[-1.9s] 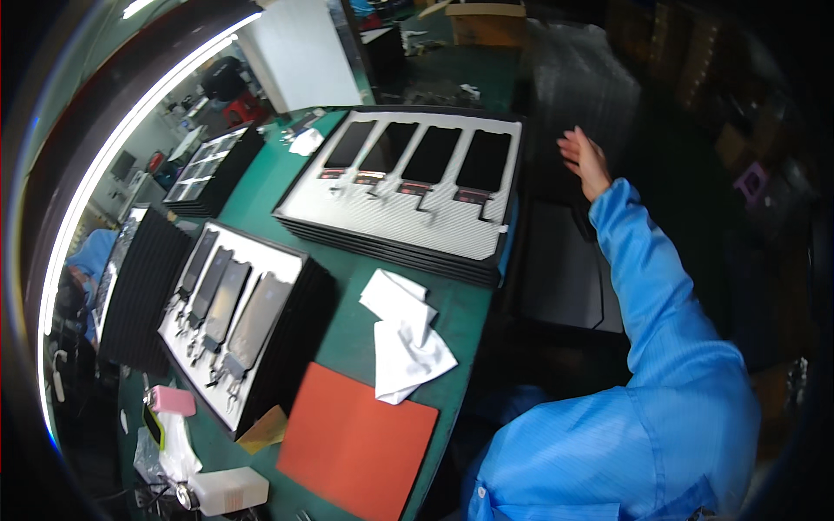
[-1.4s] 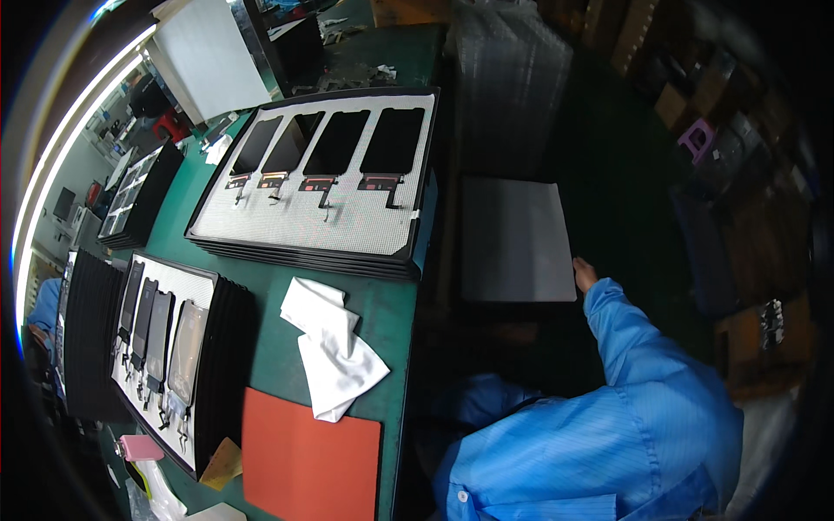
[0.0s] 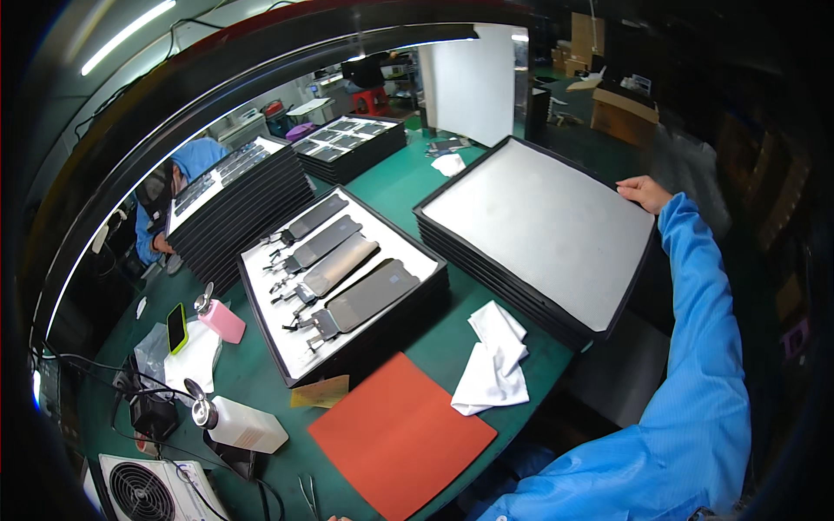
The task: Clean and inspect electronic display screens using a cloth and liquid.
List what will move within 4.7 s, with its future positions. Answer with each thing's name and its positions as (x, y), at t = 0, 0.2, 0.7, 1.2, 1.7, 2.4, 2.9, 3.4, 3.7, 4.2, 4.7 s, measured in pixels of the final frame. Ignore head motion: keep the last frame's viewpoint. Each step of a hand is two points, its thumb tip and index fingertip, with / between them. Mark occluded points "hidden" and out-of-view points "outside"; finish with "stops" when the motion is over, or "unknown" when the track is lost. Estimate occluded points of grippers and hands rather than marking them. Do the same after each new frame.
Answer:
left hand: (341, 515)/(334, 520) (341, 515)/(335, 519) (337, 513)/(331, 517) (341, 514)/(334, 519) outside (355, 520)/(345, 520) (357, 519)/(344, 520) (358, 518)/(346, 518) outside/(347, 520) (372, 518)/(342, 509) (286, 476)/(243, 457)
right hand: (618, 189)/(612, 187) (612, 190)/(607, 188) (608, 198)/(603, 195) (616, 187)/(612, 185) (664, 466)/(627, 471) outside outside outside (487, 478)/(496, 462) (487, 457)/(506, 452) (488, 446)/(516, 446)

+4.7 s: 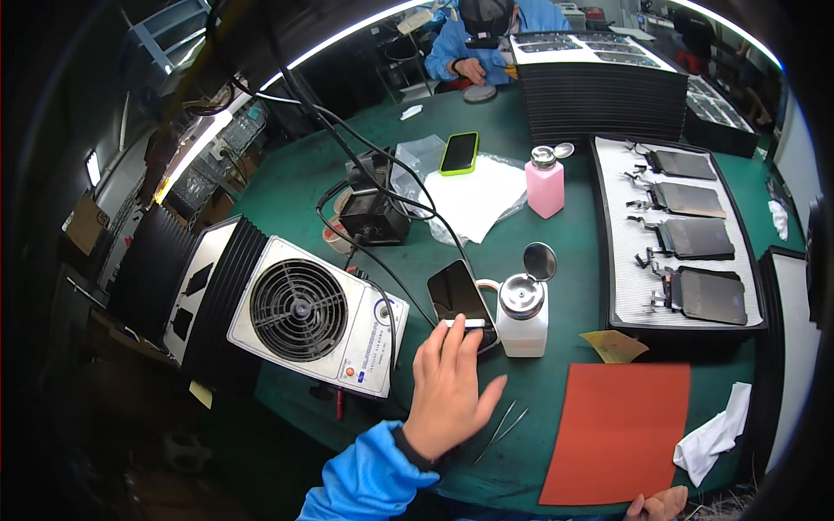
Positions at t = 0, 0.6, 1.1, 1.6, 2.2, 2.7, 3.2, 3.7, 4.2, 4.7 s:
left hand: (497, 385)/(478, 339) outside outside outside (476, 474)/(468, 452) (532, 515)/(547, 494) outside outside outside outside
right hand: (635, 488)/(644, 506) (641, 495)/(647, 504) (637, 489)/(644, 504) (625, 504)/(635, 509) (636, 396)/(638, 378) outside/(581, 520) outside outside outside (600, 512)/(617, 488)

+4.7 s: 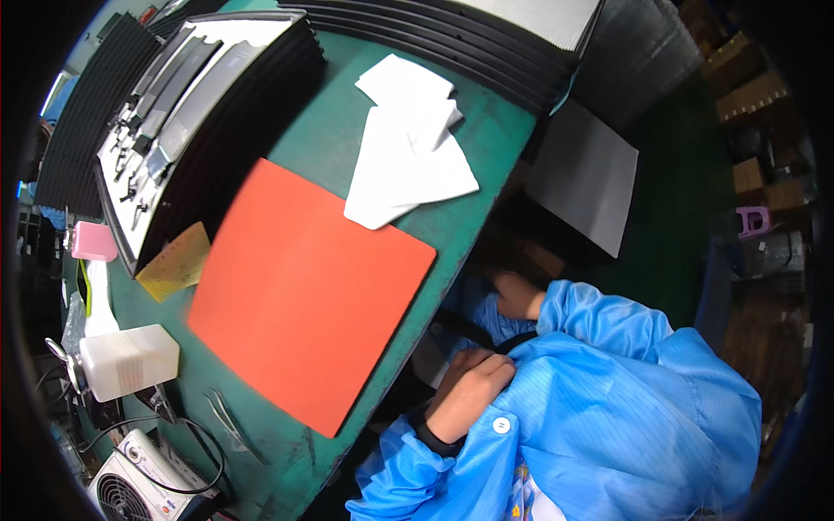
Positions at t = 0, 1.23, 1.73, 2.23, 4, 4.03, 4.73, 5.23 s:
left hand: (505, 385)/(511, 370) (506, 313)/(500, 299) (496, 284)/(491, 270) (504, 296)/(511, 281) (492, 303)/(486, 291) (494, 304)/(488, 292) (497, 306)/(489, 292) (521, 325)/(518, 293)
right hand: (496, 295)/(475, 267) (511, 311)/(486, 285) (511, 291)/(487, 268) (516, 300)/(490, 286) (508, 307)/(496, 290) (508, 311)/(496, 292) (497, 307)/(483, 289) (514, 298)/(503, 294)

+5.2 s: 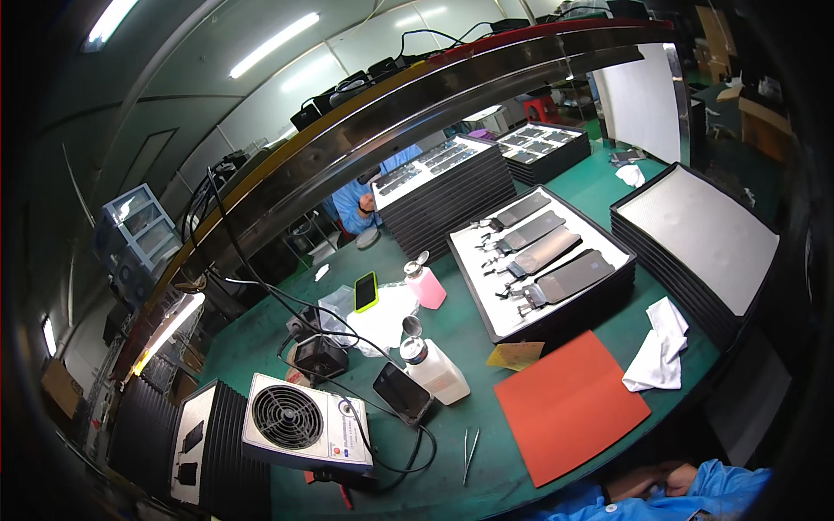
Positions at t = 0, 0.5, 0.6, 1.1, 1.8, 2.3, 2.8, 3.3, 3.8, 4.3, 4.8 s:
white earbud case: hidden hidden (645, 481) (614, 509) (598, 520) outside outside (671, 479) (647, 510) hidden hidden
left hand: (649, 506)/(662, 482) (653, 484)/(654, 477) (641, 486)/(644, 473) (602, 515)/(599, 504) outside outside outside outside/(638, 509) outside stops
right hand: (657, 485)/(651, 481) (653, 484)/(653, 470) (650, 476)/(651, 460) outside/(605, 485) outside/(584, 500) outside/(579, 509) outside/(580, 520) (667, 482)/(658, 475) (641, 516)/(635, 507) (647, 500)/(655, 479) (653, 482)/(661, 454)

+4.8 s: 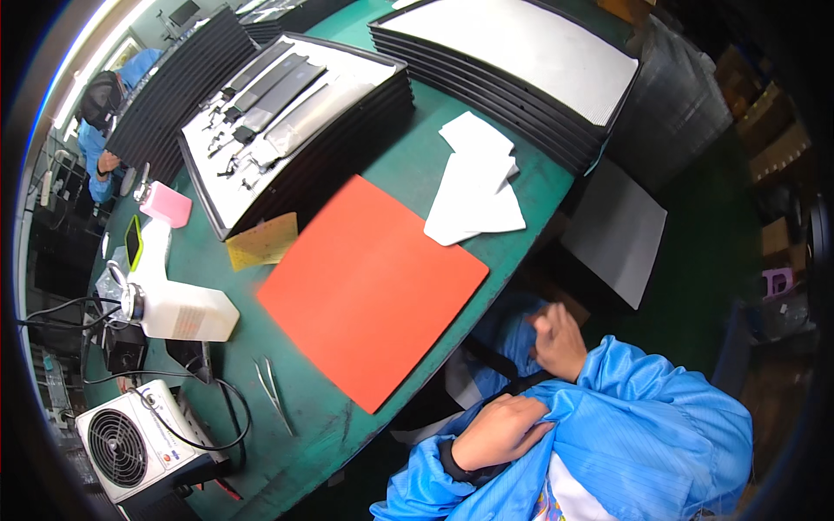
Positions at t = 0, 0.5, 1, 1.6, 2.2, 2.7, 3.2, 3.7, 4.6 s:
phone display screen with flex cable: (310, 120) (310, 120) (310, 120) (308, 118) (323, 140) (310, 117) (404, 332) (394, 330) (390, 313)
left hand: (552, 427)/(542, 420) (544, 418)/(532, 412) (417, 487)/(392, 458) (381, 432)/(353, 400) (373, 405)/(346, 397) (362, 400)/(336, 385) (333, 368)/(298, 332) (337, 383)/(318, 364) (370, 416)/(346, 404)
right hand: (535, 339)/(530, 307) (530, 351)/(518, 333) (537, 349)/(521, 336) (325, 110)/(291, 82) (338, 139)/(289, 129) (315, 136)/(209, 95) (365, 337)/(351, 348) (440, 339)/(362, 290) (495, 215)/(486, 172)

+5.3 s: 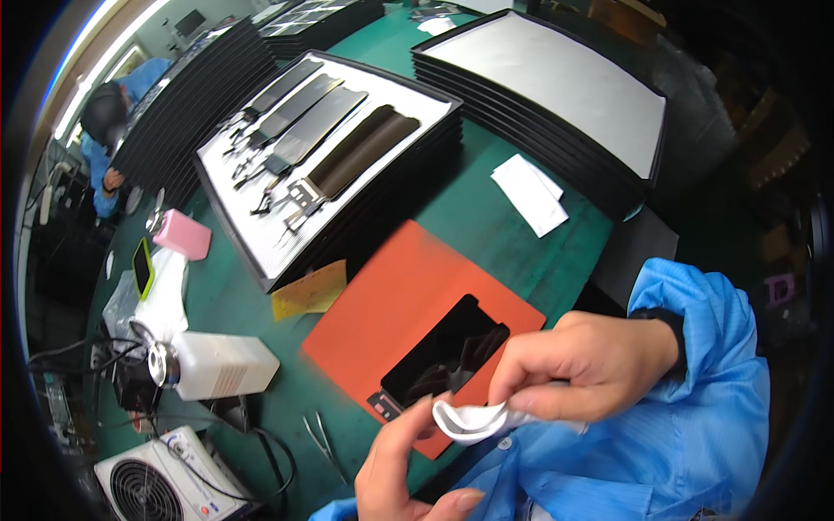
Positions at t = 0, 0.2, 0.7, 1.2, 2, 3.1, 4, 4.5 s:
white cleaning cloth: (476, 419) (502, 440) (518, 284) (442, 196) stops
white cleaning cloth: (529, 194) (529, 194) (529, 194) (527, 189) (498, 424) (492, 438) (457, 470) (457, 472)
left hand: (492, 494)/(426, 396) (478, 453)/(454, 401) (489, 452)/(477, 404) (497, 459)/(495, 420) (462, 441)/(465, 431) (410, 479)/(399, 419) (429, 488)/(413, 473) (473, 487)/(468, 455)
right hand: (520, 408)/(505, 409) (508, 441)/(480, 434) (543, 241)/(511, 246) (541, 196)/(549, 188) (488, 376)/(459, 374) (503, 453)/(478, 451) (484, 464)/(485, 455) (496, 496)/(470, 502)

